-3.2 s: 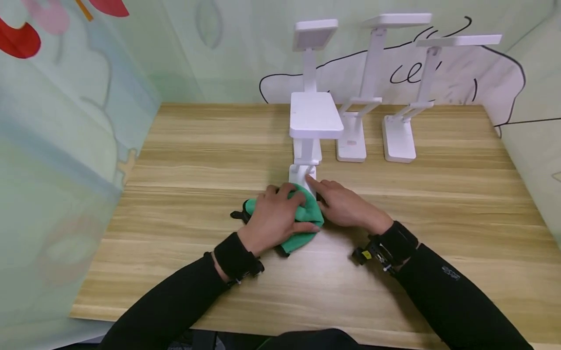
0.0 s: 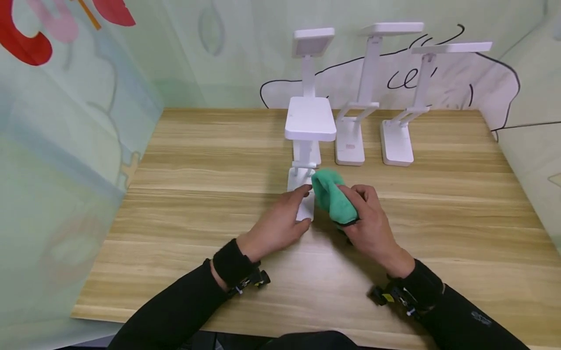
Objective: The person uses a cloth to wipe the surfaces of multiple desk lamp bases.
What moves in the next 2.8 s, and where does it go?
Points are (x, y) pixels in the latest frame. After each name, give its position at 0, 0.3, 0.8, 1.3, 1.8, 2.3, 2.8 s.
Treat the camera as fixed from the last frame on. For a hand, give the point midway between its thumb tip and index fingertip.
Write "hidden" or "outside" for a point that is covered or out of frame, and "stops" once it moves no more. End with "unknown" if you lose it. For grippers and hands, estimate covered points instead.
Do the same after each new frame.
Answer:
green cloth with black trim: (333, 197) (347, 193) (343, 195) (341, 194) (335, 195) (332, 192) (327, 192)
white folding desk lamp: (305, 156) (305, 155) (299, 154) (265, 147) (259, 135) (259, 121) (260, 108)
left hand: (318, 204) (319, 214) (315, 211) (289, 204) (284, 190) (281, 173) (281, 159)
right hand: (345, 203) (357, 199) (355, 201) (354, 203) (351, 202) (347, 198) (341, 197)

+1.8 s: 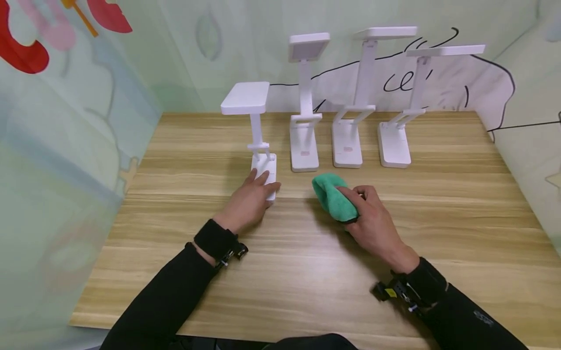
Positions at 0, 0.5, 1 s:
white folding desk lamp: (257, 139) (256, 125) (258, 111)
left hand: (282, 193) (279, 176) (279, 163)

